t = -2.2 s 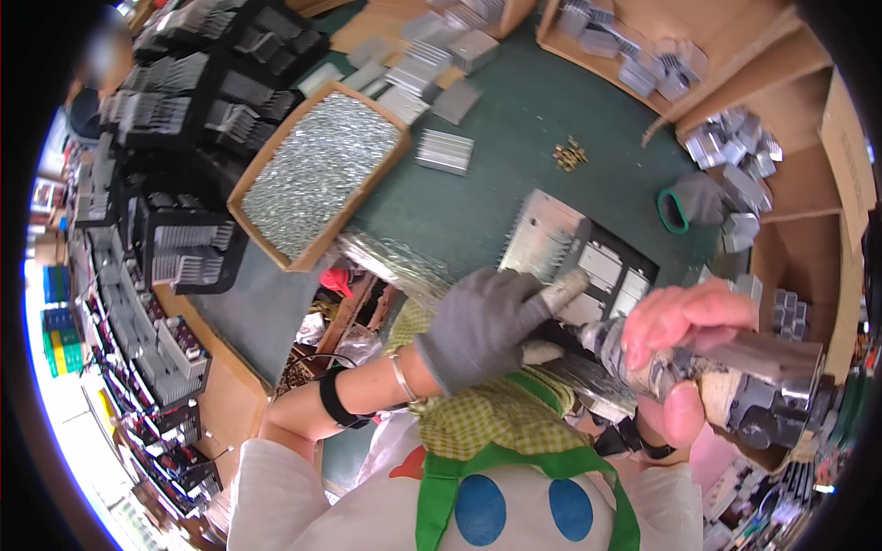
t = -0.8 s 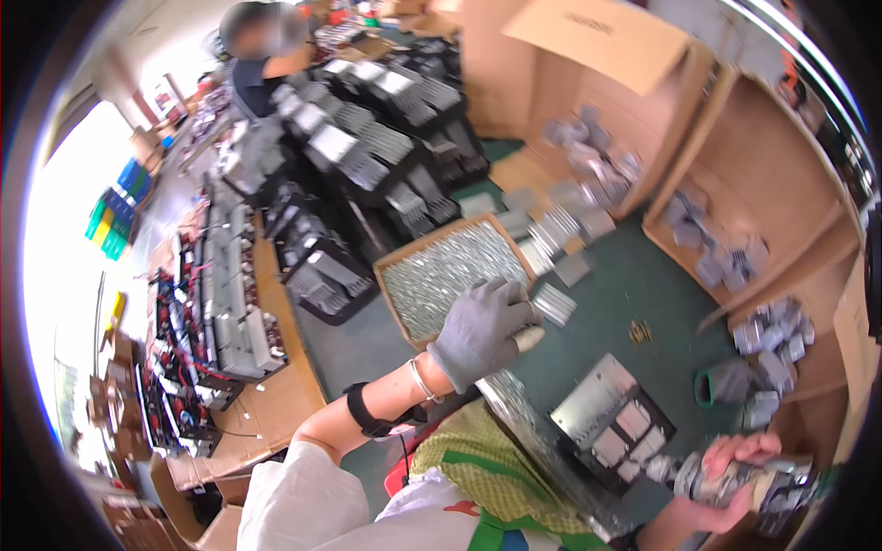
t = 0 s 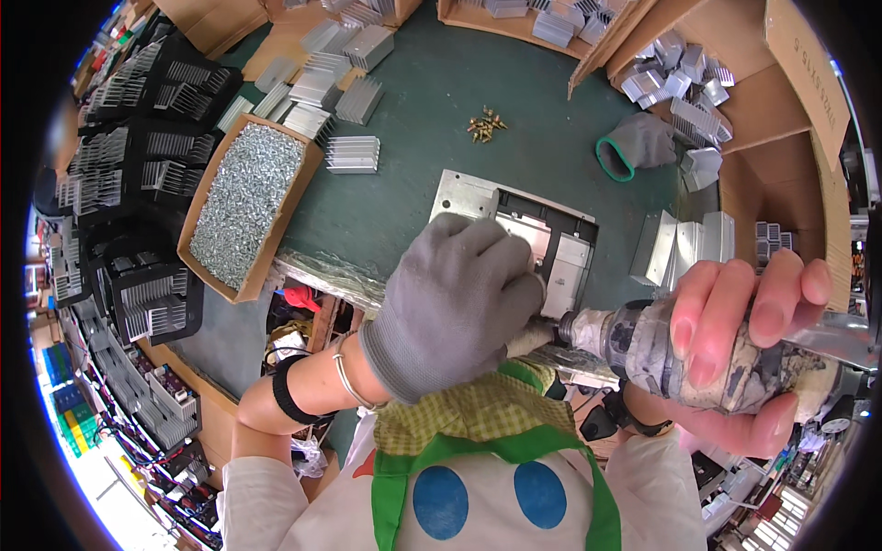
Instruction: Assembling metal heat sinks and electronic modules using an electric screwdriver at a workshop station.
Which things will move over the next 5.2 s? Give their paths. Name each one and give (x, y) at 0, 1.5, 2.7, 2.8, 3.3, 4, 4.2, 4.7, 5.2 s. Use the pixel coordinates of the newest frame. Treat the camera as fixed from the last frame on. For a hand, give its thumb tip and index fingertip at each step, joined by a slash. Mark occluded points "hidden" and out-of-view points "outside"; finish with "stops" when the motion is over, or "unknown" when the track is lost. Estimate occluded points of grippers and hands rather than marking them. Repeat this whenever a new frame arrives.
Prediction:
tape-wrapped power screwdriver: (703, 355) (735, 202) (638, 116) stops
gray glove with taped fingertips: (455, 303) (370, 208) (504, 251) (494, 254) (499, 265) (484, 268) (506, 276) (492, 272) (500, 275)
left hand: (501, 317)/(510, 296) (451, 197)/(445, 185) (602, 245)/(619, 173) (567, 214)/(612, 171) (565, 260)/(620, 219) (402, 287)/(442, 264) (407, 313)/(448, 303) (441, 331)/(438, 356) (447, 326)/(443, 352)
right hand: (759, 448)/(808, 274) (798, 210)/(777, 114) (620, 181)/(614, 129) (606, 180)/(606, 161) (639, 187)/(624, 169) (643, 192)/(577, 198) (648, 197)/(578, 202) (577, 192)/(539, 211) (580, 197)/(540, 213)

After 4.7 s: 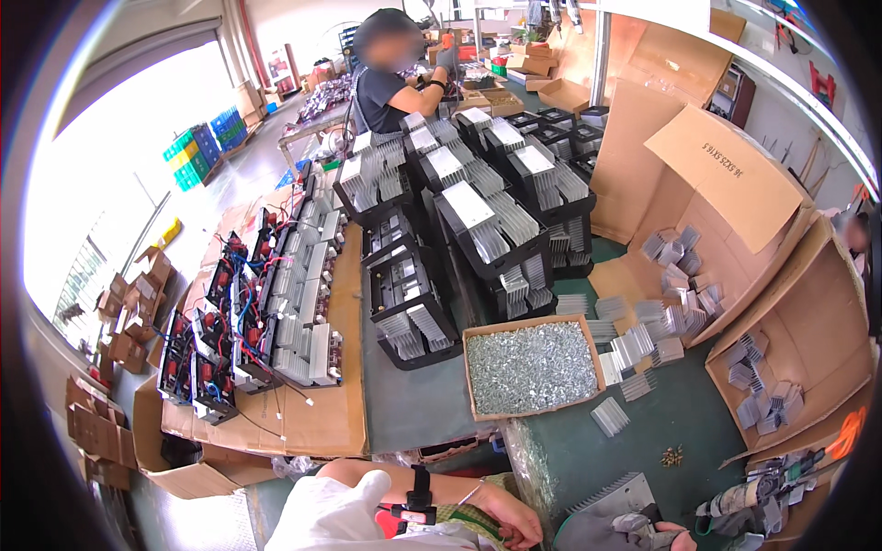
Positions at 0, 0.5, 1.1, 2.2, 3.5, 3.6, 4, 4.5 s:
gray glove with taped fingertips: (609, 534) (610, 537) (644, 547) (767, 479) (679, 424) (700, 425) (723, 433) (733, 432)
left hand: (539, 538)/(518, 547) (543, 538)/(521, 547) (504, 544)/(501, 539) (506, 485)/(506, 484) (706, 431)/(707, 423) (718, 439)/(719, 430) (712, 511)/(710, 506) (710, 517)/(708, 517)
right hand: (683, 526)/(658, 523) (681, 529)/(657, 524) (702, 547)/(696, 532) (752, 540)/(760, 524) (741, 480)/(731, 489) (706, 497)/(724, 476) (756, 460)/(757, 443) (760, 422)/(756, 405)

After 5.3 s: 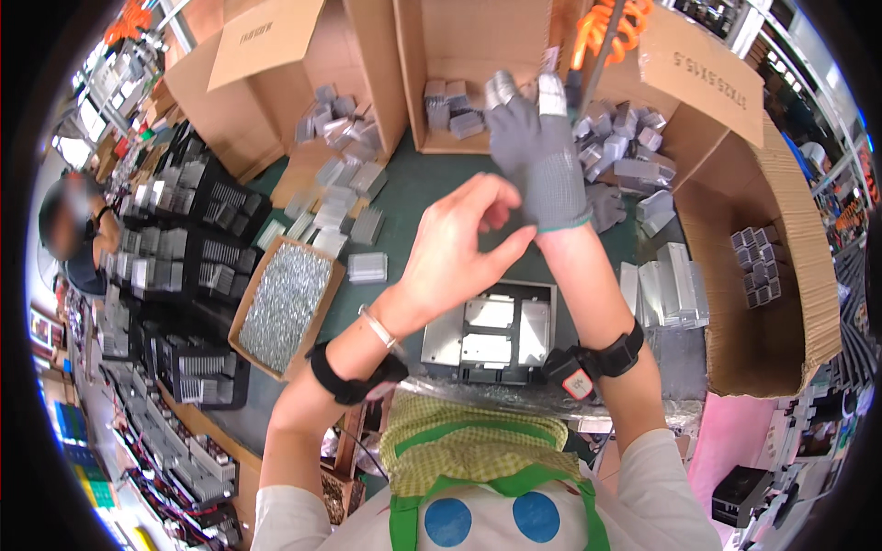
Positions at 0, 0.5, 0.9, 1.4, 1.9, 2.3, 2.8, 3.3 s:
gray glove with taped fingertips: (535, 152) (444, 126) (355, 90) (423, 166) (477, 202) stops
dark water bottle: hidden hidden hidden hidden (333, 394) (344, 397) (343, 453) hidden
red bottle cap: hidden hidden (333, 389) (333, 389) (333, 389) (342, 388) (346, 449) hidden
left hand: (524, 228)/(509, 213) (452, 176)/(456, 216) (389, 76)/(402, 55) (430, 214)/(460, 185) (379, 420)/(382, 424) (354, 389)/(325, 384) (369, 455)/(318, 434) (512, 362)/(473, 294)
right hand: (513, 132)/(500, 100) (421, 91)/(435, 61) (353, 113)/(381, 74) (456, 207)/(441, 216) (558, 356)/(554, 313) (510, 413)/(511, 369) (353, 457)/(328, 422) (330, 467)/(353, 447)

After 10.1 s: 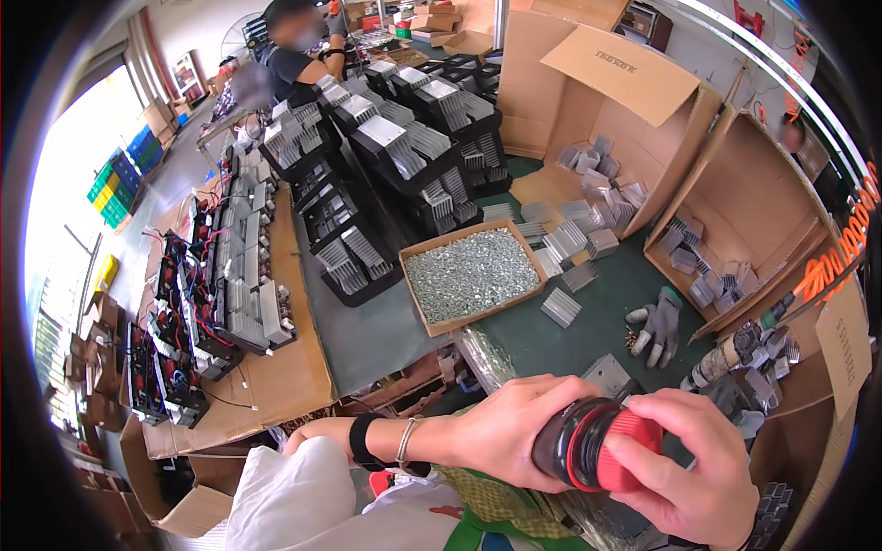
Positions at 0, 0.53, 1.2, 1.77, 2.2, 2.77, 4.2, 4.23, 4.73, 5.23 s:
gray glove with taped fingertips: (657, 325) (657, 325) (657, 325) (657, 325) (657, 325) (657, 325) (675, 277) (678, 264) (667, 250) (646, 261)
dark water bottle: (568, 441) (516, 433) (503, 452) (486, 452) (462, 451) (403, 370) hidden hidden hidden hidden
red bottle cap: (627, 449) (515, 426) (501, 439) (472, 428) (452, 419) (419, 363) hidden hidden hidden hidden
left hand: (574, 480)/(602, 399) (526, 460)/(540, 398) (506, 468)/(516, 415) (501, 479)/(511, 423) (480, 485)/(487, 423) (415, 379)/(393, 354) (471, 439)/(471, 430) (478, 445)/(478, 436) (636, 269)/(632, 274) (640, 261)/(637, 264)
right hand: (637, 488)/(627, 444) (561, 492)/(554, 413) (550, 491)/(543, 425) (527, 485)/(499, 435) (490, 478)/(489, 430) (628, 486)/(670, 421) (687, 280)/(692, 270) (692, 273)/(697, 260) (672, 269)/(679, 243) (640, 301)/(650, 281)

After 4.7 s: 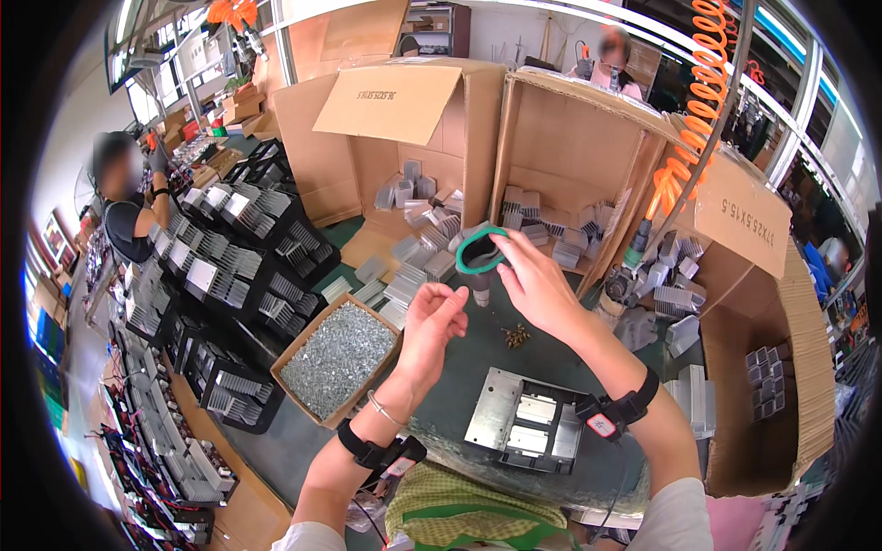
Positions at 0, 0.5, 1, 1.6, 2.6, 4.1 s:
gray glove with taped fingertips: (481, 259) (473, 274) (475, 299) (431, 265) (461, 275) (586, 388)
left hand: (463, 291)/(466, 294) (473, 273)/(475, 276) (470, 322)/(473, 307) (441, 259)/(441, 230) (463, 207)/(490, 202) (600, 390)/(618, 378)
right hand: (504, 267)/(499, 239) (492, 309)/(492, 286) (479, 288)/(487, 289) (448, 327)/(455, 322) (427, 384)/(439, 385) (662, 350)/(665, 347)

